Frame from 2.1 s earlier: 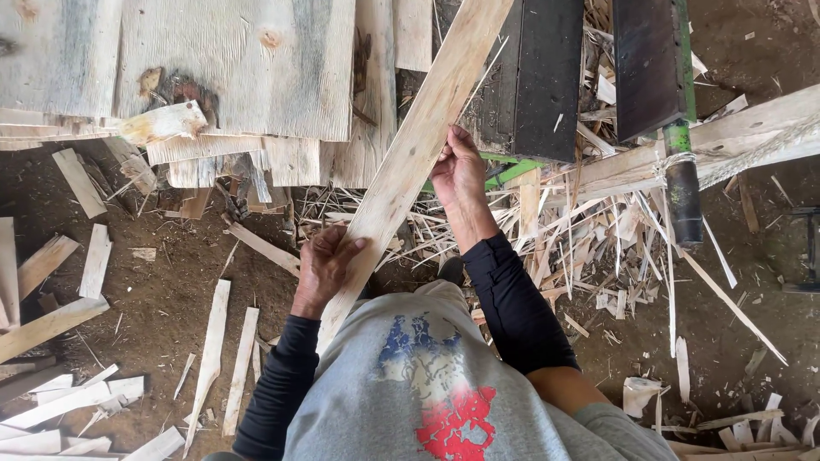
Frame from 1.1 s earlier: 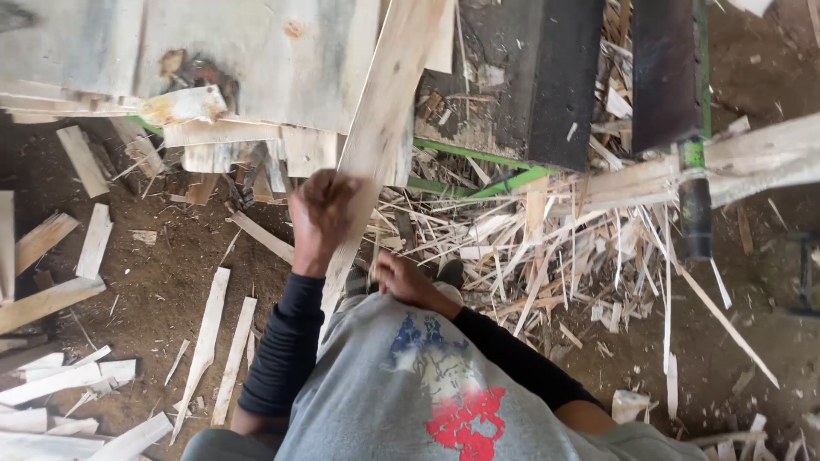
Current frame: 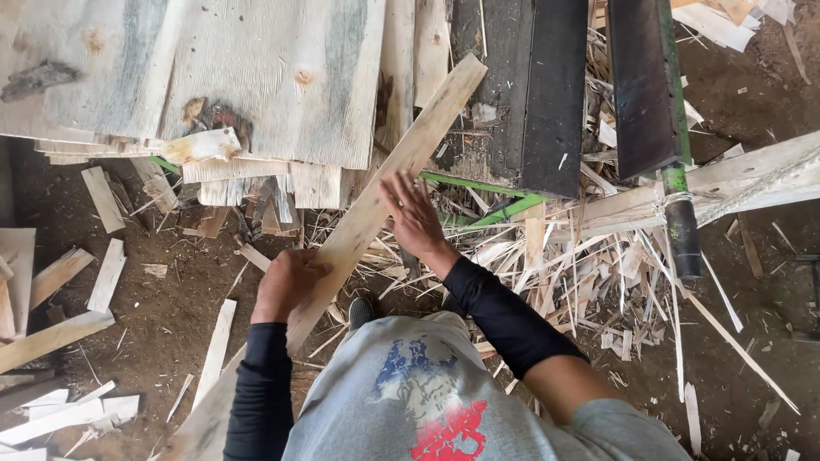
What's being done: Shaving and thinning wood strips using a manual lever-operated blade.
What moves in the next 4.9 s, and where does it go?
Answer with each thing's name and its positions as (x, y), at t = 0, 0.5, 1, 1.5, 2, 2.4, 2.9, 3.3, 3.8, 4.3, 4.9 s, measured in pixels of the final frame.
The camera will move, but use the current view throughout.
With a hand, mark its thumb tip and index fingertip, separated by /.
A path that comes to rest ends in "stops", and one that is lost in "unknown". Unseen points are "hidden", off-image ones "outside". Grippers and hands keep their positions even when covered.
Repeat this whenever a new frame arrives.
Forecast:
long narrow wood strip: (336, 256) (304, 280) (319, 258) (329, 225) (273, 240) (81, 217) outside outside (30, 222) outside outside
left hand: (329, 265)/(322, 253) (330, 341)/(345, 331) (161, 338)/(165, 290) (121, 297)/(176, 271) outside outside outside outside (35, 211)/(6, 222) outside (36, 234)/(92, 226)
right hand: (397, 210)/(385, 180) (387, 206)/(382, 179) (394, 222)/(389, 188) (409, 210)/(415, 159) (444, 170)/(430, 142) (438, 170)/(445, 155) (254, 245)/(245, 232) (255, 219)/(285, 223) (372, 164)/(390, 167) (340, 187)/(341, 182) (44, 197)/(65, 193)

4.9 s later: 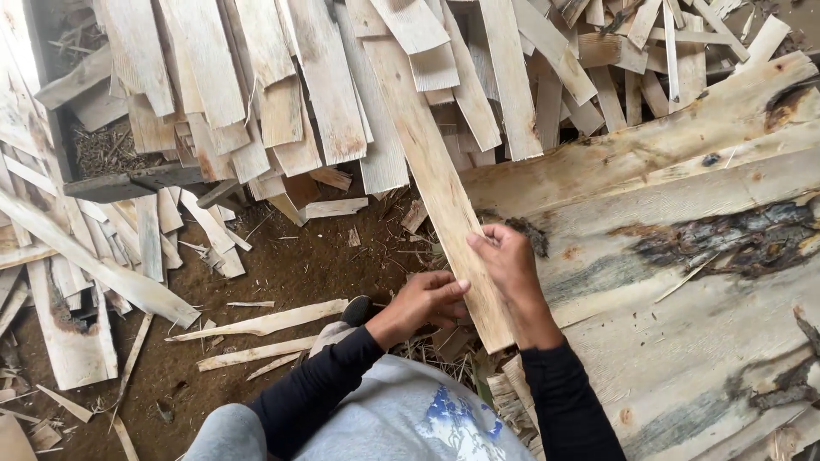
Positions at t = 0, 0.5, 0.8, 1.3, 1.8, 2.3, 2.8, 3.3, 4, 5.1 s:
long narrow wood strip: (416, 134) (371, 74) (385, 74) hidden hidden hidden hidden hidden hidden hidden
wide veneer sheet with knot and dark notch: (717, 327) (717, 327) (717, 327) (717, 327) (717, 327) (717, 327) (717, 327) (692, 312) (708, 319) (721, 329)
small dark bark scrap: (530, 236) (530, 236) (530, 236) (530, 236) (530, 236) (530, 236) (530, 236) (536, 207) (590, 216) hidden
left hand: (463, 282)/(468, 286) (426, 225)/(436, 238) (427, 238)/(433, 257) (426, 286)/(426, 287) (493, 286)/(493, 252) (489, 244)/(511, 220) (487, 253)/(474, 212) (498, 235)/(485, 225) (572, 250)/(565, 250) (587, 410)/(616, 365)
right hand: (470, 237)/(474, 237) (445, 226)/(443, 236) (436, 196)/(444, 227) (444, 250)/(442, 255) (516, 378)/(512, 374) outside outside (570, 431)/(598, 451) (602, 449)/(602, 457) (643, 389)/(645, 386)

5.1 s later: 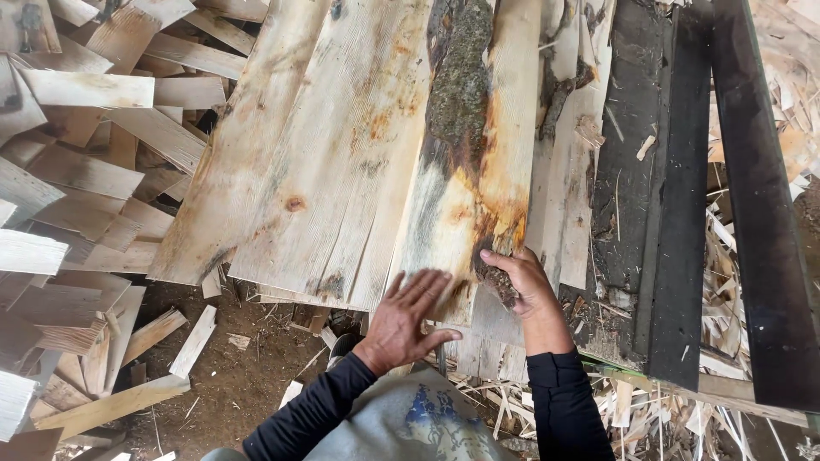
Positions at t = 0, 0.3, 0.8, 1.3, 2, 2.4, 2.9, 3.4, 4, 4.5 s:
wide veneer sheet with knot and dark notch: (461, 160) (478, 156) (554, 175) (569, 194) (580, 210) (598, 218) (562, 204) (582, 193) stops
broad bark-covered veneer fragment: (459, 77) (467, 71) (606, 110) (610, 170) (606, 171) (648, 187) (598, 183) (595, 130) (632, 169) (715, 195)
left hand: (456, 331)/(442, 270) (406, 280)/(389, 252) (466, 310)/(451, 260) (488, 325)/(478, 275) (490, 291)/(477, 264) (530, 331)/(501, 269) (480, 213)/(457, 197) (447, 217)/(442, 193) (456, 220)/(443, 197) (458, 227)/(439, 205)
right hand: (485, 253)/(490, 244) (514, 247)/(517, 249) (643, 305)/(648, 297) (579, 343)/(606, 343) (622, 346)/(624, 341) (619, 391)/(636, 389) (589, 232)/(616, 220) (568, 160)/(594, 140) (635, 170)/(649, 154) (756, 174)/(781, 153)

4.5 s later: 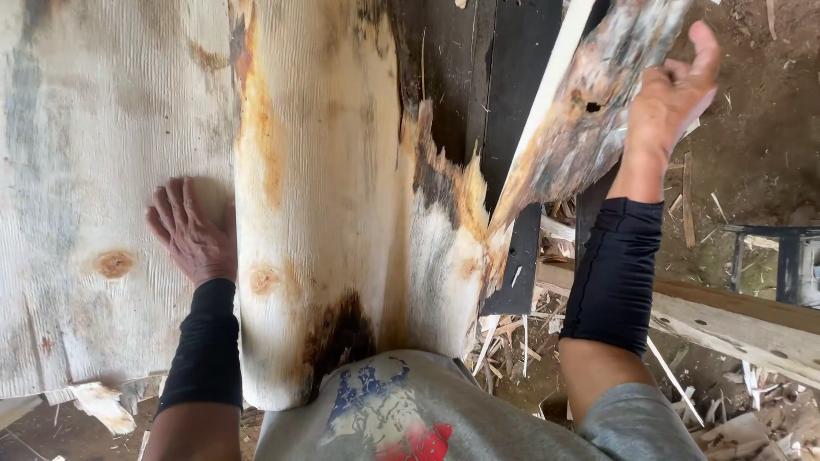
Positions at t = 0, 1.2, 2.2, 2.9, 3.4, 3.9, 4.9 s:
wide veneer sheet with knot and dark notch: (327, 166) (327, 166) (327, 166) (327, 166) (327, 166) (372, 137) (347, 178)
broad bark-covered veneer fragment: (592, 102) (548, 93) outside hidden hidden hidden hidden
jagged orange-stained veneer piece: (451, 243) (451, 243) (451, 243) (451, 243) (492, 196) (459, 216) (464, 215)
left hand: (232, 206)/(185, 182) (232, 204)/(179, 181) (510, 251)/(514, 206) (511, 252)/(515, 208) (507, 253)/(511, 216) (423, 251)/(430, 216) (338, 240)/(255, 188)
right hand: (646, 66)/(686, 26) (549, 51)/(545, 37) (803, 146)/(810, 133) (628, 97)/(652, 66) (509, 157)/(543, 128) (507, 124)/(504, 140) (459, 224)/(492, 205)

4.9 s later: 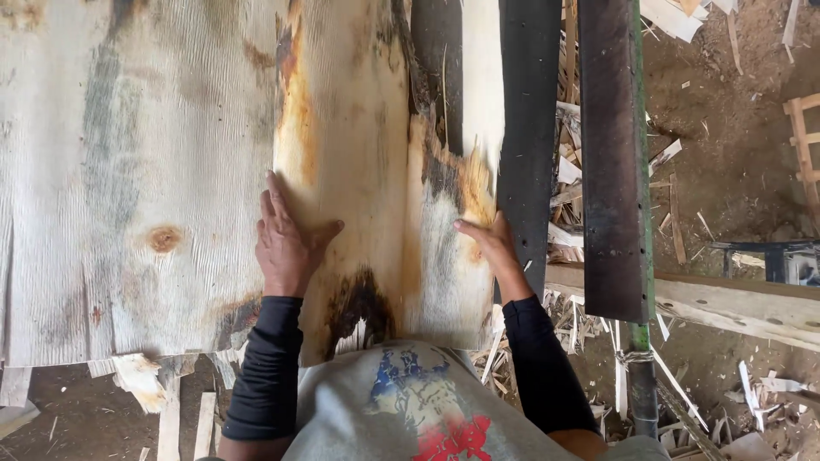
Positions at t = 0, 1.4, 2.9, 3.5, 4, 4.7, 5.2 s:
wide veneer sheet with knot and dark notch: (352, 160) (352, 135) (383, 125) (202, 138) (203, 161) (234, 150) (252, 185)
jagged orange-stained veneer piece: (461, 205) (552, 138) hidden hidden hidden hidden hidden
left hand: (341, 227)/(264, 174) (329, 226)/(283, 183) (317, 224)/(316, 214) (302, 260)/(327, 250) (308, 315)/(331, 297) (168, 374)/(137, 366) (202, 361)/(203, 367)
right hand: (457, 221)/(488, 205) (532, 181)/(555, 146) (395, 186)/(406, 154) (280, 237)/(290, 187) (308, 246)/(299, 231) (354, 278)/(346, 243) (366, 311)/(360, 286)

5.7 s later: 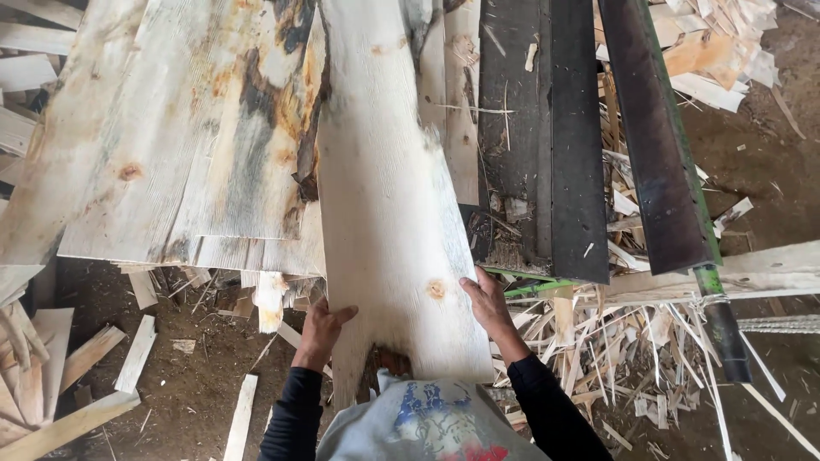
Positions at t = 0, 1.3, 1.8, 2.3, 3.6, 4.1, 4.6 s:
wide veneer sheet with knot and dark notch: (384, 186) (550, 175) (528, 191) (546, 191) (433, 156) (445, 189) (439, 191)
lever blade with green spine and black handle: (653, 134) (653, 134) (653, 134) (681, 143) (662, 130) stops
short gray-tipped veneer offcut: hidden hidden hidden hidden (703, 18) (703, 18) (686, 45)
left hand: (355, 309)/(353, 298) (467, 305)/(480, 298) (469, 327)/(479, 312) (479, 300)/(458, 278) (471, 240)/(458, 218) (468, 315)/(458, 293) (470, 314)/(462, 297)
right hand: (463, 278)/(462, 272) (600, 304)/(597, 300) (684, 299)/(650, 289) (713, 304)/(700, 276) (552, 227)/(543, 225) (530, 143)/(533, 148) (496, 165)/(501, 170)

